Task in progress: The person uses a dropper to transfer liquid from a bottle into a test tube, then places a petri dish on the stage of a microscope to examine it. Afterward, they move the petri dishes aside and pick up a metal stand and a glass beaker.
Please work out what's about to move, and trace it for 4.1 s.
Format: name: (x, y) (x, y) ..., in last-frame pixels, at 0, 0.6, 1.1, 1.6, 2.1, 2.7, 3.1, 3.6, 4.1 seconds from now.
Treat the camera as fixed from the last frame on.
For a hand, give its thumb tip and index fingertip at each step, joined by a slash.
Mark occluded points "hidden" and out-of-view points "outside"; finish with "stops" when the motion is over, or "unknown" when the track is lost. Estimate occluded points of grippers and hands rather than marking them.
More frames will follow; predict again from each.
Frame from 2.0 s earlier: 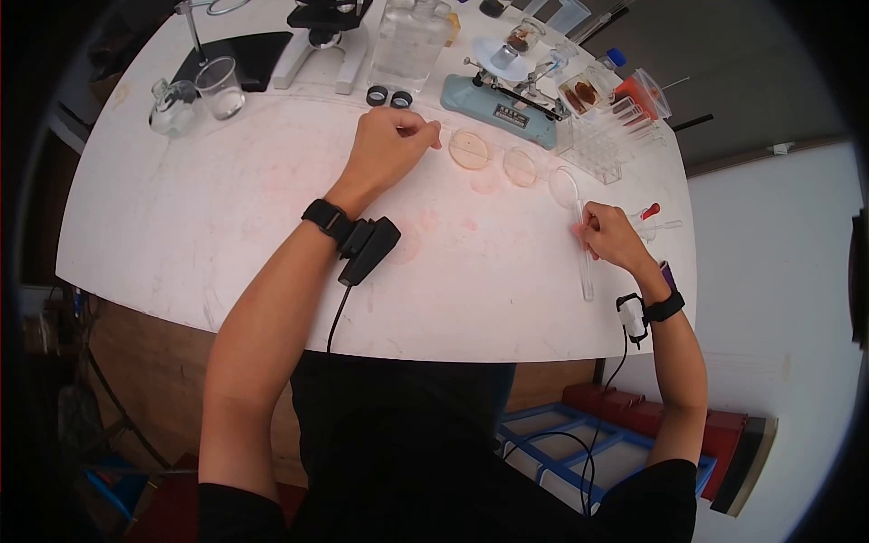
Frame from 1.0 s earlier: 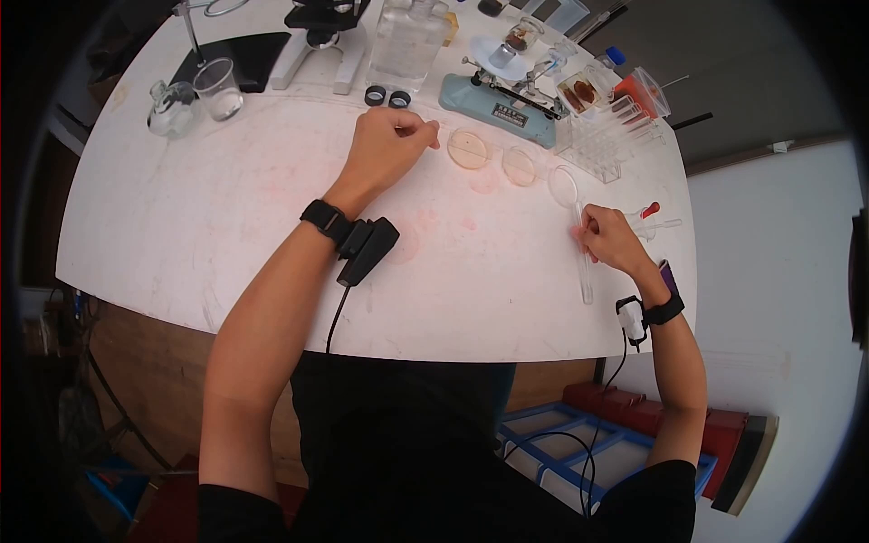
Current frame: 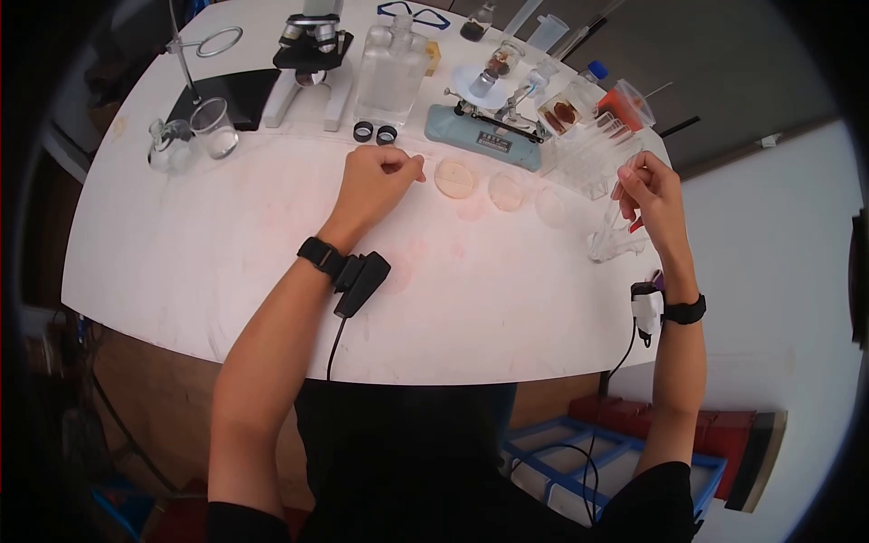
clear glass test tube: (615, 205) (655, 162) (677, 136) (645, 127) (626, 136) (614, 148) stops
right hand: (618, 170)/(627, 187) (687, 138)/(677, 148) (697, 120)/(692, 126) (655, 110)/(657, 118) (628, 120)/(640, 124) (623, 129)/(639, 114) (625, 130)/(633, 121) (621, 138)/(625, 130) (625, 140)/(634, 128)

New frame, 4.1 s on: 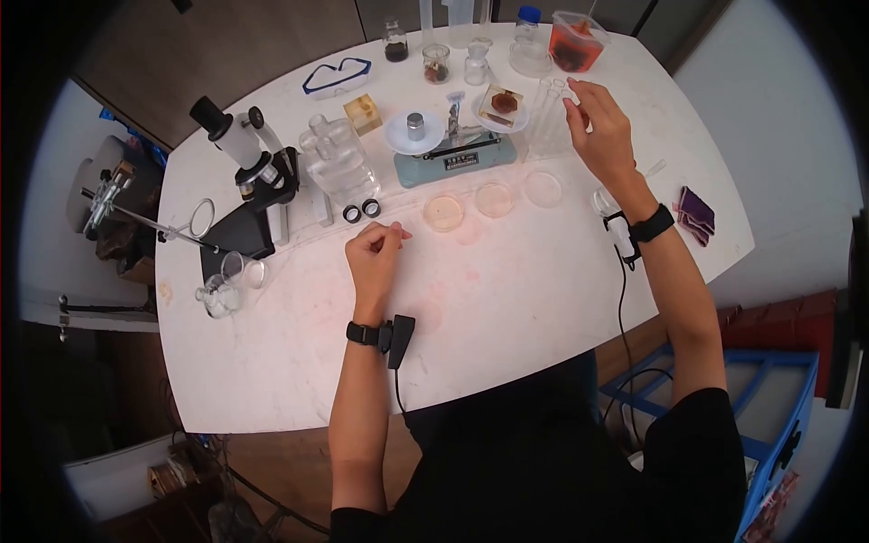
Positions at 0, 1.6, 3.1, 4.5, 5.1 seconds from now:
glass dropper with red bulb: hidden (642, 177) (576, 148) (560, 173) (558, 173)
right hand: (569, 104)/(570, 87) (666, 158)/(667, 160) (599, 132)/(602, 131) (572, 161)/(576, 148) (571, 161)/(576, 150)

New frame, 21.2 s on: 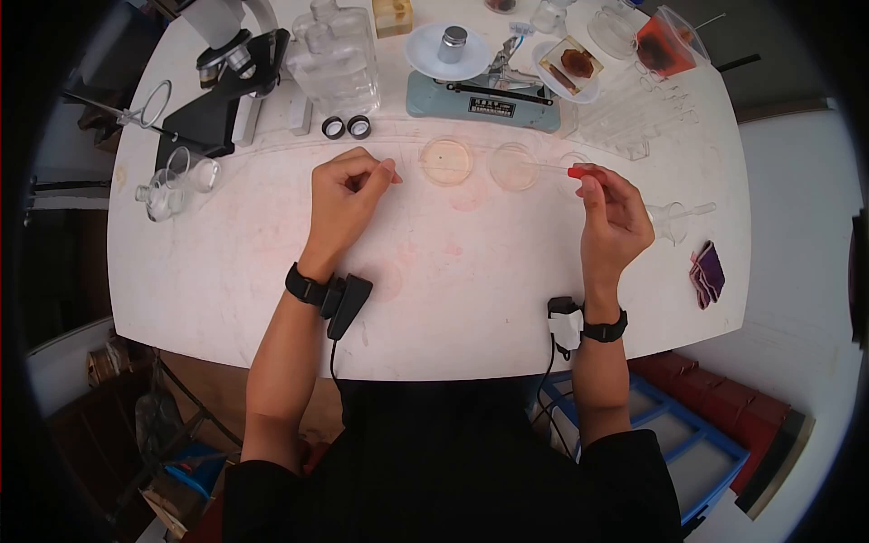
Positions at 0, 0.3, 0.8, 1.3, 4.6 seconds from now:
glass dropper with red bulb: (557, 170) (565, 169) (508, 152) (462, 152) (462, 150)
right hand: (582, 181)/(593, 167) (594, 180)/(604, 169) (545, 157)/(556, 142) (494, 150)/(500, 136) (492, 147)/(500, 134)

